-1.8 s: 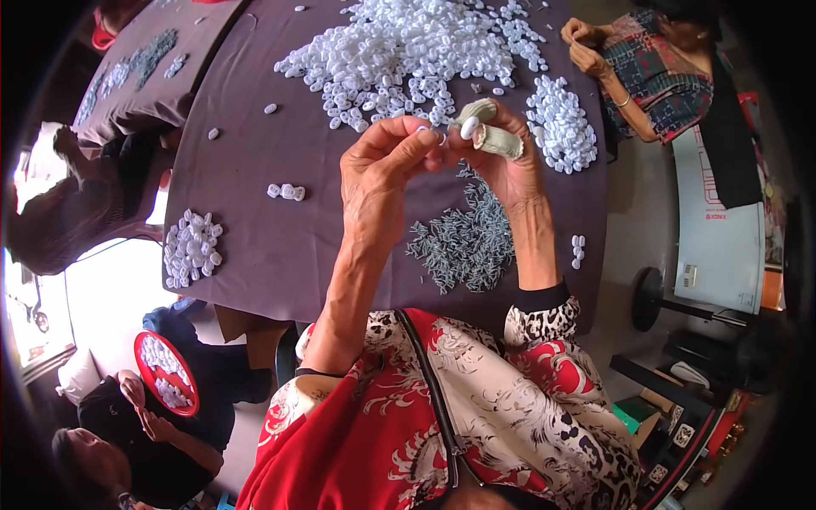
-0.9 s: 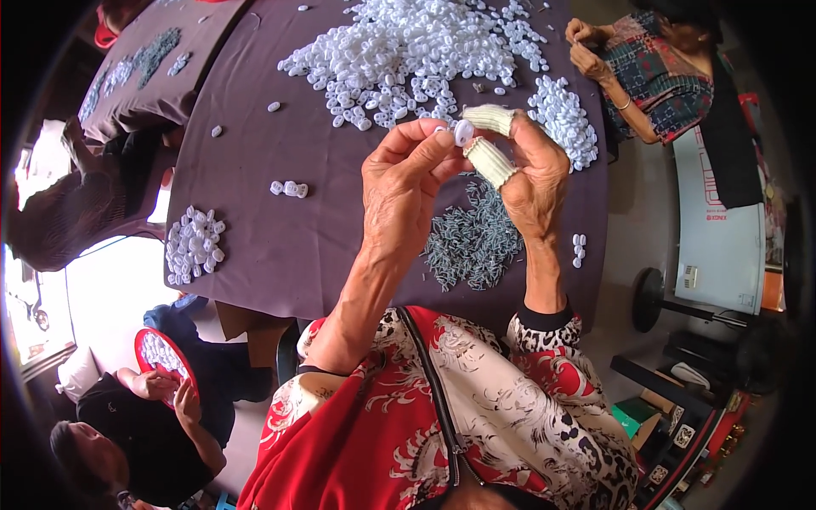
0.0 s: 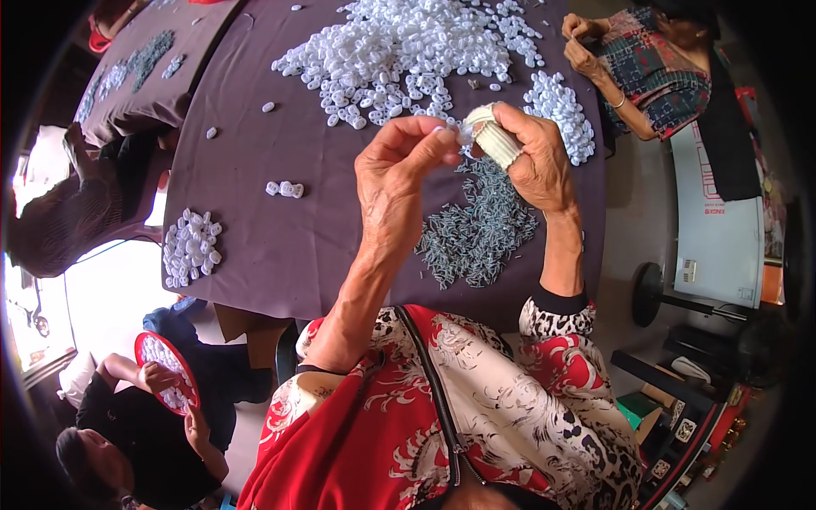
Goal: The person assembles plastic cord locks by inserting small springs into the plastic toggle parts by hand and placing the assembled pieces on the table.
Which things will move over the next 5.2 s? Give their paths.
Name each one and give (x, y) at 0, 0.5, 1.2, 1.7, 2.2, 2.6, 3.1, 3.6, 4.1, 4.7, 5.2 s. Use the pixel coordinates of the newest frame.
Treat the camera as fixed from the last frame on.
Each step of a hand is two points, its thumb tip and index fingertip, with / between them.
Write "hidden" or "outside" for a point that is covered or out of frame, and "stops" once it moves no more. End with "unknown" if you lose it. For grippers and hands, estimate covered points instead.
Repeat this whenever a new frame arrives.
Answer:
white cord lock plunger with spring: (440, 129) (445, 129) (455, 135) (457, 131) (452, 126) (451, 126) hidden hidden hidden hidden hidden
left hand: (446, 132)/(444, 128) (447, 135)/(448, 129) (462, 138)/(464, 132) (465, 135)/(462, 128) (458, 128)/(456, 123) (443, 122)/(452, 124) (447, 125)/(457, 131) (447, 128)/(457, 132) (451, 133)/(460, 136) (447, 131)/(458, 137) (452, 137)/(460, 139)
right hand: (489, 130)/(475, 120) (488, 131)/(467, 105) (498, 121)/(481, 100) (491, 122)/(477, 100) (491, 130)/(471, 105) (465, 142)/(464, 106) (471, 150)/(472, 115) (470, 147)/(472, 121) (484, 148)/(478, 136) (476, 151)/(479, 135) (474, 154)/(479, 138)

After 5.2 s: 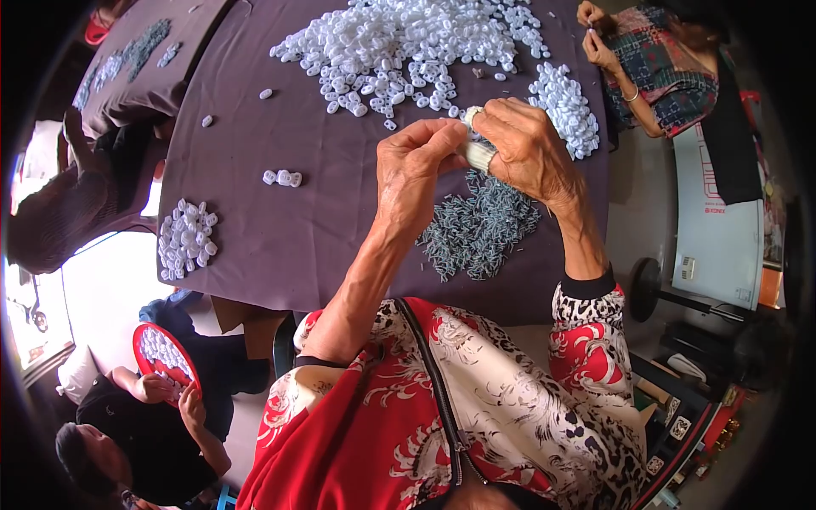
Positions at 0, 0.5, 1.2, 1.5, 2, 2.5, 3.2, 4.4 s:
white cord lock housing: (472, 134) (457, 130) (276, 160) stops
white two-hole cord lock: (208, 121) (208, 121) (208, 121) (234, 114) (326, 101) (556, 129) (586, 124) (544, 107)
left hand: (457, 127)/(466, 129) (441, 122)/(449, 126) (258, 158)/(253, 157) (203, 114)/(194, 117) (407, 98)/(411, 98) (493, 129)/(499, 117) (525, 119)/(526, 122) (505, 116)/(507, 118)
right hand: (479, 145)/(485, 129) (459, 142)/(469, 122) (421, 188)/(421, 173) (414, 203)/(413, 188) (453, 127)/(439, 100) (529, 134)/(515, 107) (559, 139)/(559, 106) (538, 126)/(523, 100)

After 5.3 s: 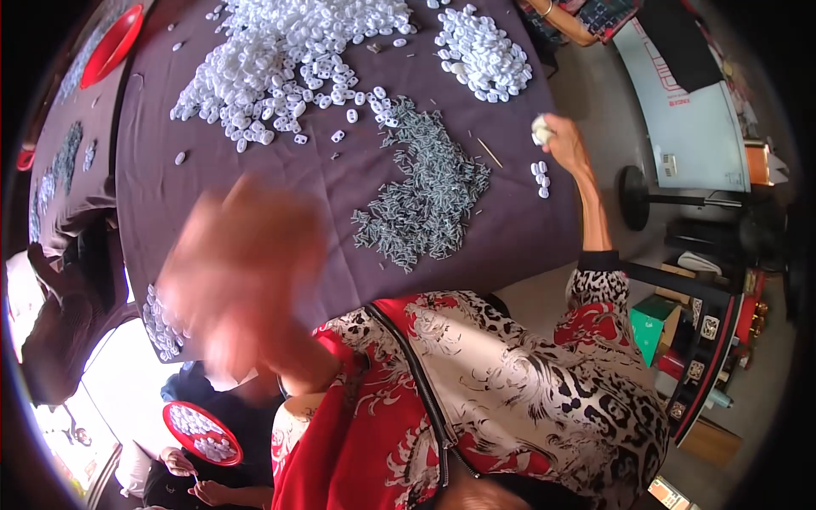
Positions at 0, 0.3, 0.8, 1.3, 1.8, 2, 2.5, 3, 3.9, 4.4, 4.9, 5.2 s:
white two-hole cord lock: (523, 141) (536, 146) (539, 163) stops
white cord lock plunger: hidden hidden hidden hidden hidden (380, 138) (338, 138) (380, 143) (349, 103) (360, 108) (359, 115) (354, 119)
left hand: (233, 219)/(265, 183) outside outside outside (338, 143)/(335, 136) (372, 147)/(371, 136) (348, 141)/(358, 141) (364, 146)/(378, 146) (341, 107)/(347, 96) (358, 116)/(359, 102) (358, 125)/(356, 109) (353, 126)/(353, 115)
right hand: (533, 124)/(525, 123) (546, 151)/(540, 145) (418, 137)/(413, 134) (379, 147)/(382, 146) (391, 145)/(394, 141) (393, 140)/(384, 142) (392, 145)/(385, 129) (400, 144)/(391, 136) (396, 99)/(374, 91) (428, 86)/(386, 69) (418, 99)/(383, 79) (422, 99)/(382, 81)

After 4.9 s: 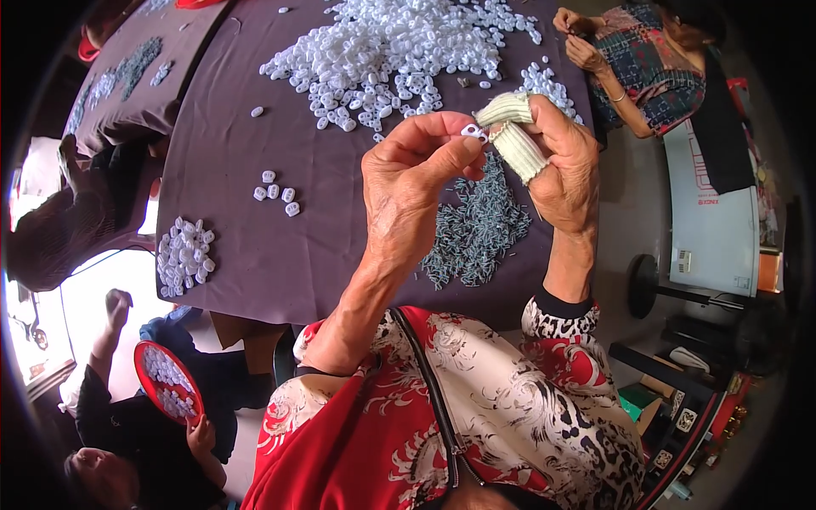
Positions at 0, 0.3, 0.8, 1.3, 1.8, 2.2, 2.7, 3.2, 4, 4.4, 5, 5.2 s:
white cord lock plunger: (473, 133) (468, 134) (468, 137) (474, 135) (467, 132) (457, 127) (438, 136) (431, 142) (455, 147) (528, 134) (532, 146) (528, 146)
small metal spring: (488, 133) (483, 133) (482, 133) (485, 137) (476, 133) (469, 131) hidden hidden hidden hidden hidden hidden
white two-hole cord lock: hidden hidden (251, 142) (251, 142) (251, 142) (251, 142) (251, 142) (251, 142) (418, 107) (496, 127) (483, 129) (479, 128)
left hand: (472, 140)/(470, 127) (467, 139)/(468, 130) (467, 143)/(467, 131) (473, 142)/(472, 132) (468, 140)/(468, 130) (456, 133)/(457, 124) (436, 141)/(434, 134) (328, 136)/(331, 124) (420, 126)/(417, 99) (491, 146)/(483, 111) (488, 143)/(476, 111) (481, 143)/(474, 116)
right hand: (520, 138)/(496, 112) (521, 139)/(494, 113) (516, 141)/(491, 115) (519, 143)/(495, 118) (498, 136)/(485, 117) (494, 126)/(471, 109) (461, 135)/(451, 119) (442, 147)/(434, 140) (478, 150)/(460, 139) (547, 149)/(531, 114) (551, 164)/(540, 123) (557, 165)/(540, 126)

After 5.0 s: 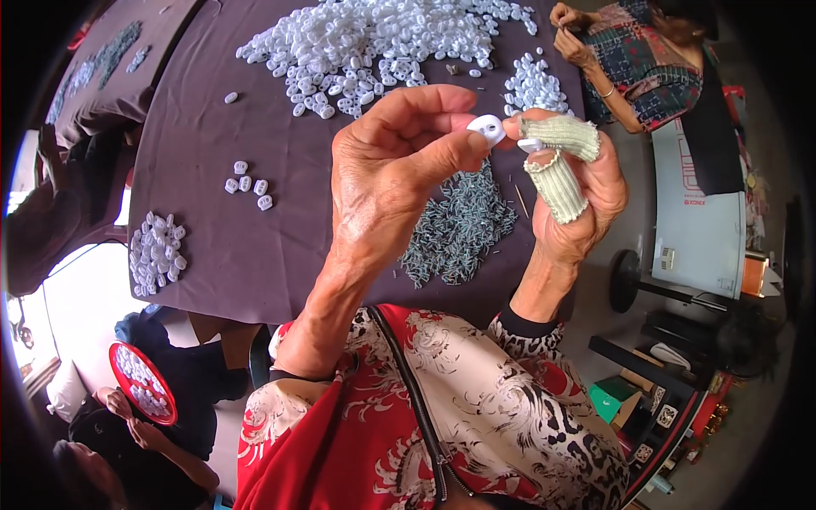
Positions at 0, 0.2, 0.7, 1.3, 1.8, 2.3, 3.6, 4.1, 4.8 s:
white cord lock plunger: (529, 144) (525, 145) (512, 150) (518, 166) (522, 166) (516, 160) (509, 144) (480, 129) (454, 135)
white two-hole cord lock: (486, 130) (483, 128) (471, 125) (478, 131) (479, 134) (479, 132) (463, 123) (412, 119) hidden
left hand: (481, 140)/(469, 102) (473, 139)/(467, 107) (458, 131)/(453, 97) (466, 144)/(467, 104) (472, 147)/(470, 107) (473, 141)/(469, 108) (460, 137)/(453, 108) (405, 125)/(407, 113) (449, 145)/(448, 134)
right hand: (549, 166)/(539, 120) (556, 168)/(540, 123) (536, 169)/(524, 126) (568, 181)/(533, 141) (560, 191)/(537, 151) (537, 189)/(530, 142) (530, 174)/(519, 123) (506, 142)/(487, 114) (477, 141)/(465, 130)

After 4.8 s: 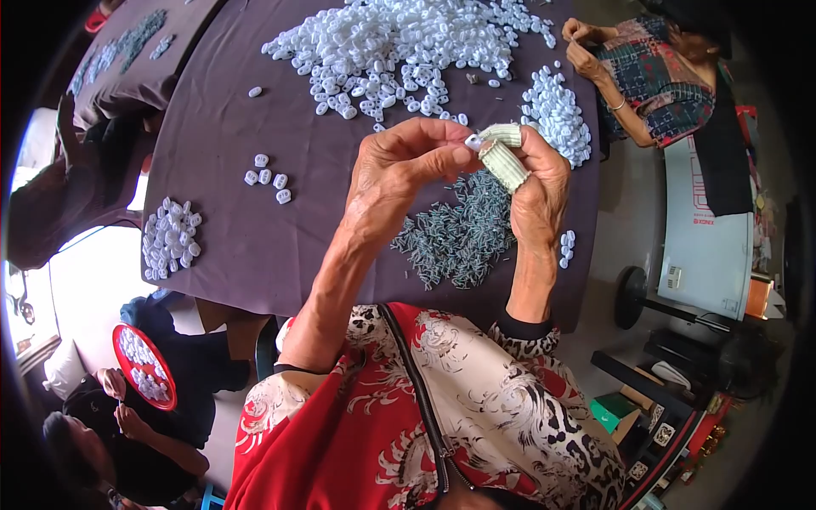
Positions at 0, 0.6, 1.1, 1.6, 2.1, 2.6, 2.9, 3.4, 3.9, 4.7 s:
white cord lock plunger: (473, 142) (467, 140) (359, 94) (383, 103) (525, 144) (541, 164) (544, 171) (550, 182) (544, 179) (446, 105)
small metal spring: hidden (478, 143) (372, 98) (391, 99) (541, 144) (558, 166) (561, 172) (568, 184) (560, 182) (461, 113)
white two-hole cord lock: hidden hidden (385, 152) (458, 101) (566, 119) (585, 132) (583, 132) (589, 139) (578, 136) (558, 216)
left hand: (468, 150)/(467, 140) (464, 141)/(464, 140) (358, 102)/(358, 91) (386, 107)/(387, 99) (538, 157)/(533, 116) (552, 181)/(551, 135) (552, 191)/(554, 135) (558, 201)/(565, 145) (551, 197)/(552, 149) (445, 110)/(444, 93)
right hand: (494, 148)/(483, 137) (498, 143)/(480, 120) (405, 140)/(402, 135) (472, 109)/(458, 94) (577, 136)/(572, 95) (598, 158)/(588, 112) (599, 151)/(587, 108) (614, 163)/(598, 110) (596, 148)/(579, 108) (561, 221)/(559, 216)

